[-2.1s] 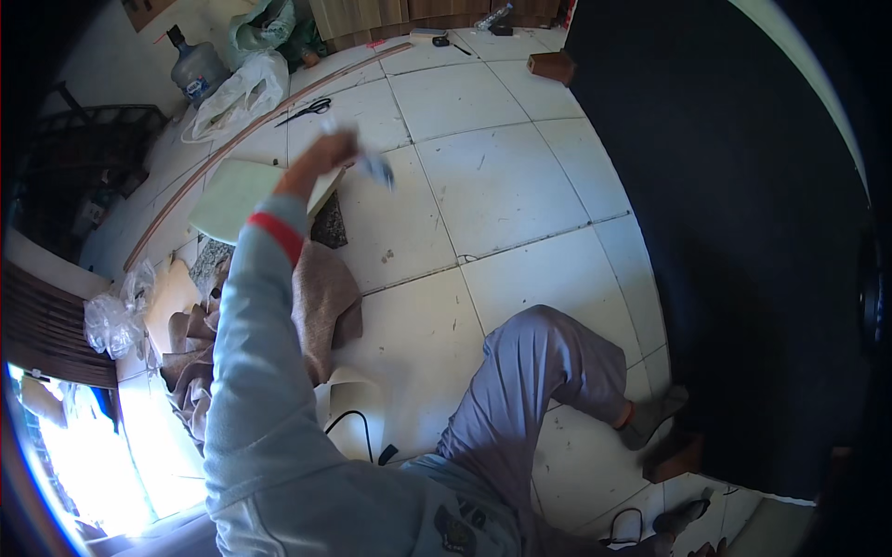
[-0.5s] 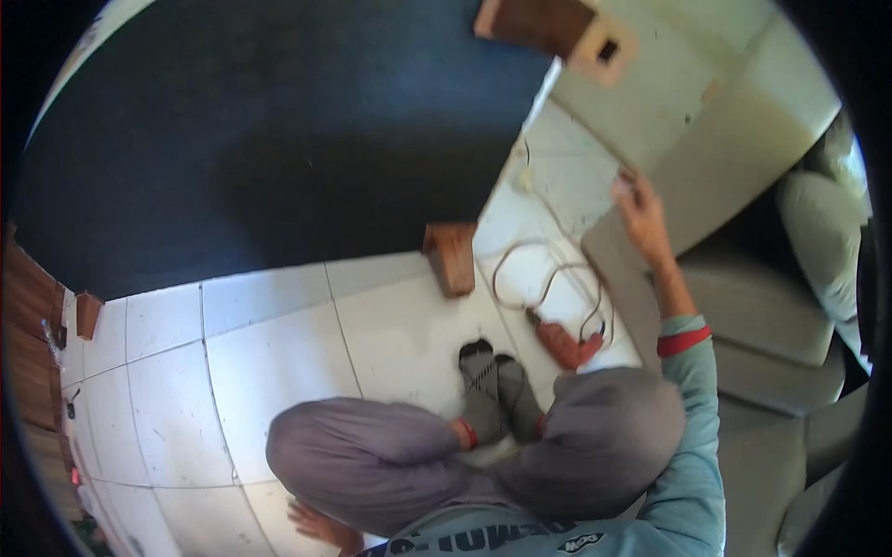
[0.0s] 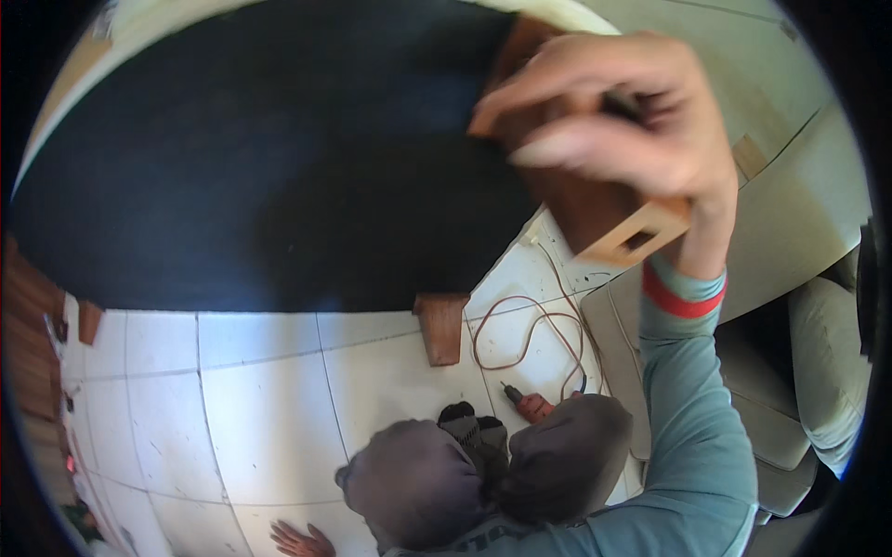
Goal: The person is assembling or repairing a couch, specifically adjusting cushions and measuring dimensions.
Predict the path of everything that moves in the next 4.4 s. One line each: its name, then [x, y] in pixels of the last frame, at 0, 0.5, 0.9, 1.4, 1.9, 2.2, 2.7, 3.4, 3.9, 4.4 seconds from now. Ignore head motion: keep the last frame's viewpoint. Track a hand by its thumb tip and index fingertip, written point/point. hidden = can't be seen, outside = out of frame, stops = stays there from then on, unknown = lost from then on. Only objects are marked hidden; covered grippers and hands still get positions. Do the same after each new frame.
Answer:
orange electric drill with cord: [532, 405] [532, 405] [532, 405] [532, 405] [532, 405] [532, 405] [532, 405] [531, 425] [570, 394] [596, 303]
cream power strip with black cable: [531, 234] [531, 234] [531, 234] [531, 234] [531, 234] [531, 234] [531, 234] [547, 289] [634, 252] [724, 138]
left hand: [307, 524]/[276, 521] [435, 456]/[398, 433] outside/[341, 532] [518, 92]/[471, 45] [522, 77]/[477, 39] [544, 47]/[482, 32] outside [540, 24]/[531, 14] [533, 72]/[524, 50] [522, 72]/[519, 58]
right hand: [543, 148]/[511, 109] [460, 435]/[449, 386] [567, 508]/[564, 459] [627, 525]/[617, 492] [573, 320]/[573, 325] [535, 293]/[541, 295] [533, 306]/[540, 292] [527, 383]/[528, 396] [606, 405]/[604, 427] [700, 345]/[681, 373]

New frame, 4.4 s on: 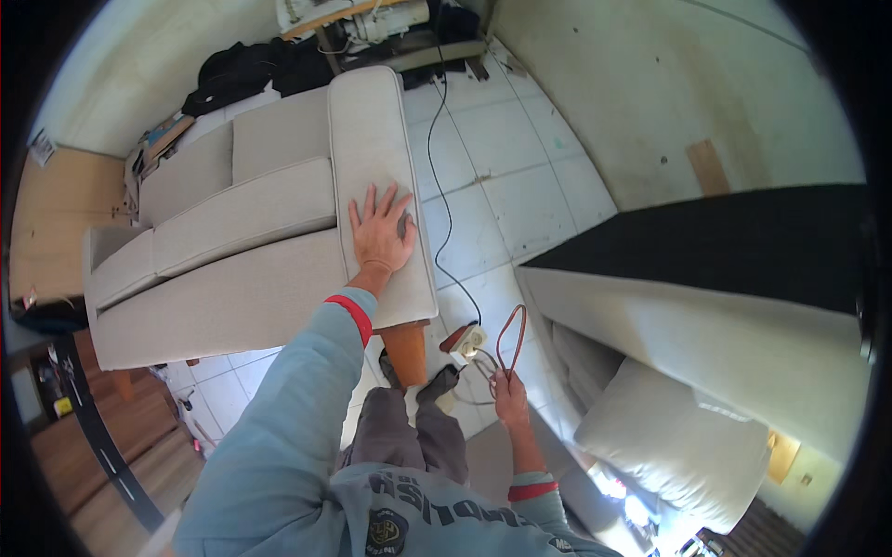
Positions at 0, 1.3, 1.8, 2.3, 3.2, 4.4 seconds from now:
orange electric drill with cord: [456, 338] [486, 52] [463, 145] [344, 258] [320, 302] [332, 296]
cream power strip with black cable: [472, 340] outside hidden hidden [366, 205] [403, 202]
left hand: [408, 219]/[409, 196] [434, 200]/[413, 179] [470, 154]/[432, 160] [336, 269]/[343, 281] [349, 215]/[349, 226] [423, 196]/[418, 199]

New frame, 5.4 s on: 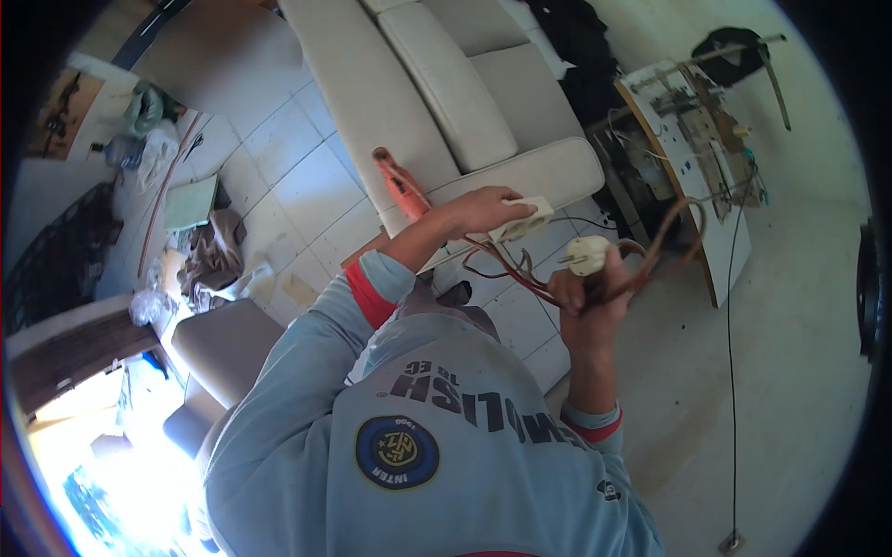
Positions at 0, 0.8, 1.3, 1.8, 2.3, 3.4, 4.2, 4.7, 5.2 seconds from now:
orange electric drill with cord: [403, 187] [408, 189] [406, 190] [402, 185] [413, 171] [420, 158] [444, 146] [439, 159] [435, 156]
cream power strip with black cable: [523, 219] [513, 240] [536, 249] [534, 234] [691, 199] [685, 203] [771, 145] [813, 111] [826, 169]
left hand: [533, 207]/[518, 200] [526, 218]/[540, 228] [522, 238]/[517, 248] [521, 206]/[516, 215] [492, 175]/[482, 172] [467, 163]/[452, 163] [485, 146]/[466, 151] [480, 181]/[454, 178] [475, 170]/[454, 170]
right hand: [619, 256]/[583, 251] [559, 206]/[545, 207] [535, 184]/[542, 197] [526, 267]/[536, 238] [680, 199]/[687, 211] [672, 211]/[662, 209] unknown

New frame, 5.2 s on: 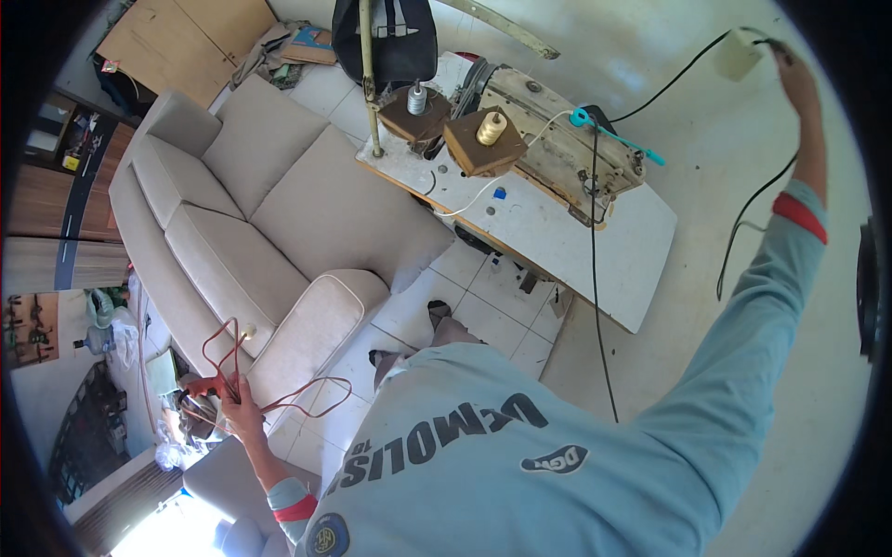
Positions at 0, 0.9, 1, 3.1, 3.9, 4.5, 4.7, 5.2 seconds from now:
orange electric drill with cord: [210, 386] [219, 418] [218, 420] [131, 456] [100, 399] [84, 364] [89, 380] [86, 377]
left hand: [240, 378]/[236, 375] [241, 406]/[255, 401] [241, 407]/[256, 400] [128, 461]/[131, 456] [106, 405]/[101, 409] [84, 373]/[82, 374] [96, 388]/[90, 376] [93, 385]/[91, 379]
right hand: [774, 45]/[772, 36] [460, 170]/[463, 157] [389, 208]/[388, 196] [159, 412]/[161, 408] [124, 379]/[127, 375] [106, 362]/[111, 360] [80, 354]/[79, 351] [77, 346]/[77, 348]

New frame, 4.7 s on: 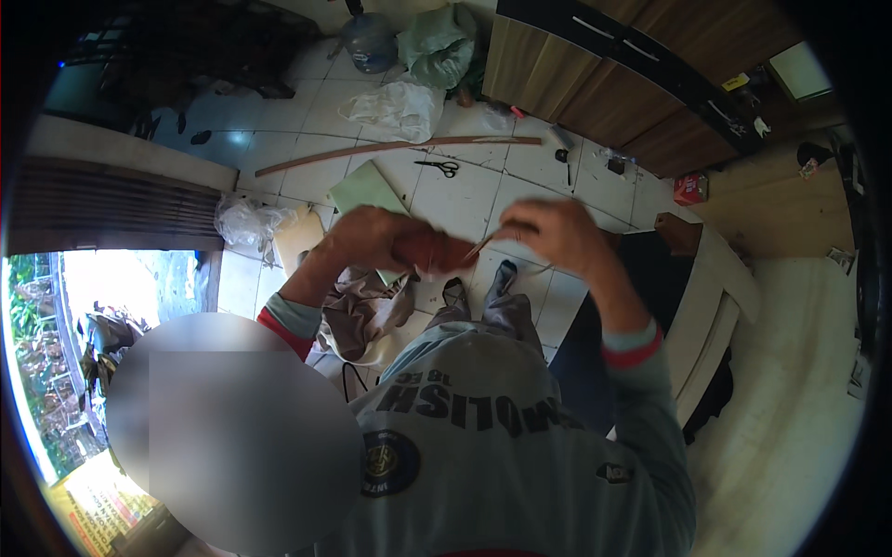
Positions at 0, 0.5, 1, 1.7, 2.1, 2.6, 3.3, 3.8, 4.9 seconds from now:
orange electric drill with cord: [429, 251] [403, 185] [349, 99] [292, 63] [337, 38] [345, 19] outside outside outside
left hand: [409, 267]/[427, 228] [390, 213]/[391, 178] [364, 119]/[330, 113] [295, 80]/[277, 68] [321, 42]/[319, 40] [328, 31]/[334, 20] outside outside outside
right hand: [504, 236]/[507, 224] [490, 163]/[481, 155] [431, 140]/[428, 135] [386, 77]/[386, 77] [357, 31]/[363, 34] outside outside outside outside

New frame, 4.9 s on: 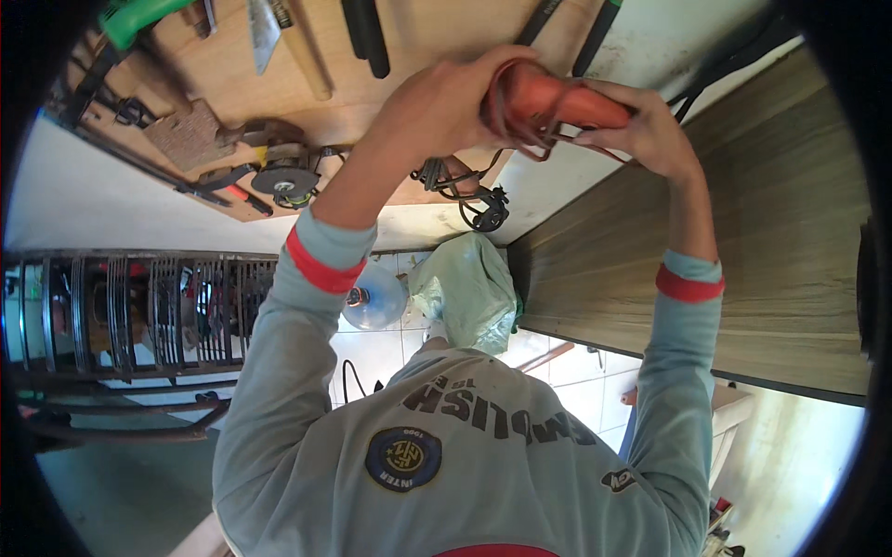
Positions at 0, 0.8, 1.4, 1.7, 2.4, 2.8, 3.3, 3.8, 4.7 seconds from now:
orange electric drill with cord: [544, 103] [516, 142] [516, 142] [516, 142] [516, 142] [516, 142] hidden hidden hidden
beige two-seat sofa with wooden legs: [718, 425] [718, 425] [718, 425] [718, 425] [718, 425] [718, 425] [671, 499] [659, 508] [653, 519]
left hand: [524, 147]/[538, 60] [496, 278]/[511, 267] [552, 375]/[562, 365] [524, 419]/[530, 400] [592, 442]/[596, 430] [645, 462]/[653, 451] [679, 479]/[687, 470] [688, 475]/[686, 465] [662, 495]/[661, 492]
right hand: [582, 133]/[579, 87] [519, 328]/[534, 312] [481, 474]/[476, 469] [504, 495]/[489, 489] [562, 507]/[560, 508] [619, 512]/[617, 511] [669, 502]/[668, 504] [673, 500]/[664, 500] [643, 527]/[638, 528]

